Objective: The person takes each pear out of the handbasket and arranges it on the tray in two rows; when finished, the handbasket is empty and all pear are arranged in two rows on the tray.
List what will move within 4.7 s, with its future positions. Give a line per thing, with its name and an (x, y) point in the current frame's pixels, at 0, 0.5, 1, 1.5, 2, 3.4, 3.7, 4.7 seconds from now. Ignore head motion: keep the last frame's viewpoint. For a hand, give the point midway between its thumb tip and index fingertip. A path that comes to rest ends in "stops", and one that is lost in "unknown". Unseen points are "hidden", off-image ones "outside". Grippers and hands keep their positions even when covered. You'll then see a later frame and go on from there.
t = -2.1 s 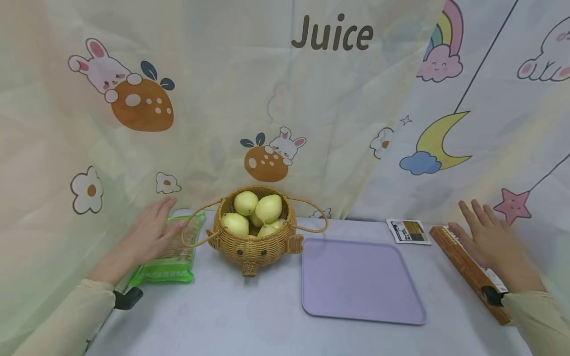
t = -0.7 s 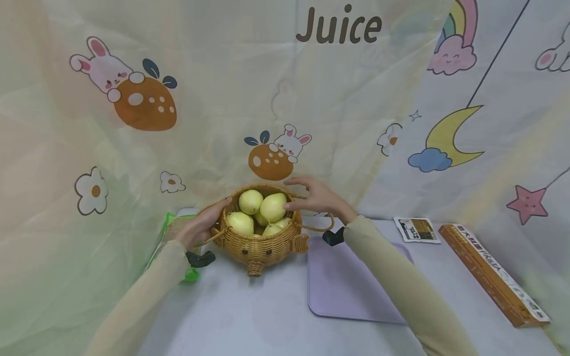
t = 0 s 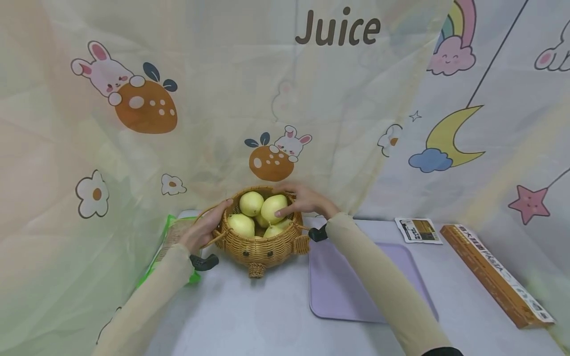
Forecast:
yellow-green pear: (274, 208) (274, 208) (275, 208) (275, 198) (286, 187) (347, 214) (353, 223) (338, 243)
right hand: (275, 204) (273, 209) (273, 211) (274, 200) (284, 187) (346, 215) (352, 224) (337, 243)

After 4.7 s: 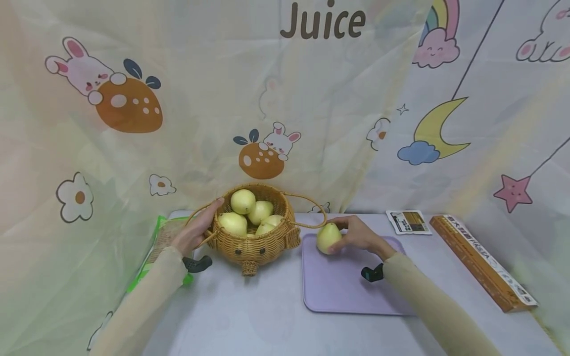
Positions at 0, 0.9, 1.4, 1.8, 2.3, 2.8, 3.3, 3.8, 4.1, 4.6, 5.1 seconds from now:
yellow-green pear: (330, 238) (319, 240) (317, 241) stops
right hand: (329, 239) (317, 240) (316, 242) (316, 242) (318, 243) (333, 214) (281, 191) (237, 210) (229, 217) (229, 224) (230, 225)

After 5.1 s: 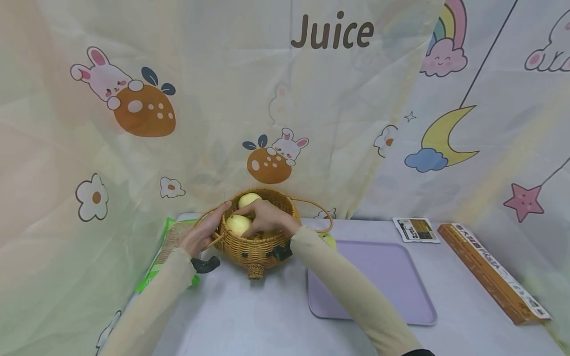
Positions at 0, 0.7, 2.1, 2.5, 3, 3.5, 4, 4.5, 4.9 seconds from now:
yellow-green pear: (239, 225) (255, 215) (354, 220) (357, 233) (352, 243) (350, 242) (351, 247) stops
right hand: (238, 227) (254, 216) (357, 220) (360, 233) (356, 243) (352, 242) (351, 248) (344, 215) (305, 184)

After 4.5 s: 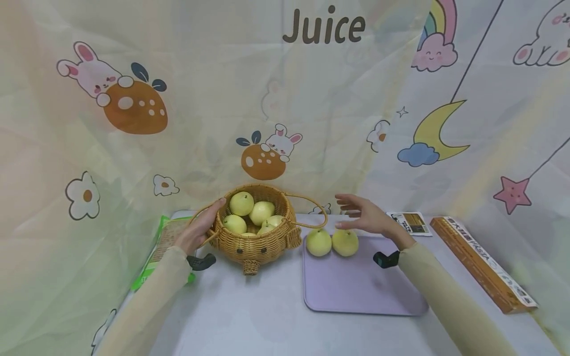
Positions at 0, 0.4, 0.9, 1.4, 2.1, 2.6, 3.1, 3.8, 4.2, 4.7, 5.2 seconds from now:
yellow-green pear: (241, 204) (241, 204) (241, 204) (241, 204) (241, 204) (240, 204) (240, 205) (246, 196) (265, 194) (292, 192) (330, 192)
right hand: (338, 211) (299, 180) (262, 187) (249, 196) (240, 202) (242, 206) (239, 204) (242, 193) (261, 191) (291, 189) (331, 189)

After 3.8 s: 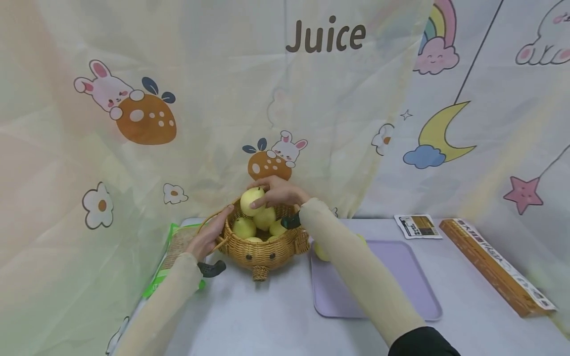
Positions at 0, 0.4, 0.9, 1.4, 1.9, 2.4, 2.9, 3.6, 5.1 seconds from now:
yellow-green pear: (253, 202) (271, 199) (298, 196) (336, 196) (368, 212) (382, 231) (383, 245) (380, 246) (375, 247)
right hand: (249, 198) (268, 196) (297, 194) (336, 193) (369, 209) (384, 229) (385, 241) (379, 241) (293, 197)

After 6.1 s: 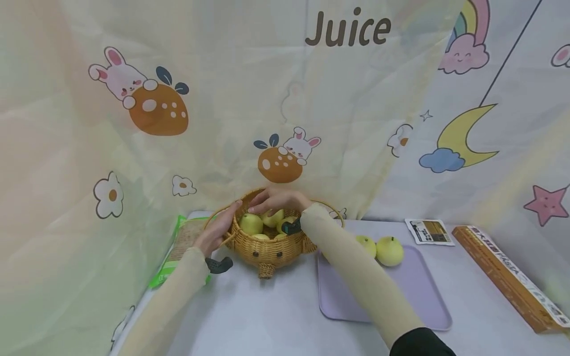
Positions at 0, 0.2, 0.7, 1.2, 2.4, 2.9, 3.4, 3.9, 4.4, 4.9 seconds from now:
yellow-green pear: (251, 224) (251, 224) (250, 224) (249, 223) (261, 206) (285, 198) (333, 204) (381, 206) (415, 219) (420, 239)
right hand: (250, 209) (248, 214) (248, 224) (248, 224) (258, 205) (284, 198) (333, 204) (383, 204) (418, 217) (422, 236)

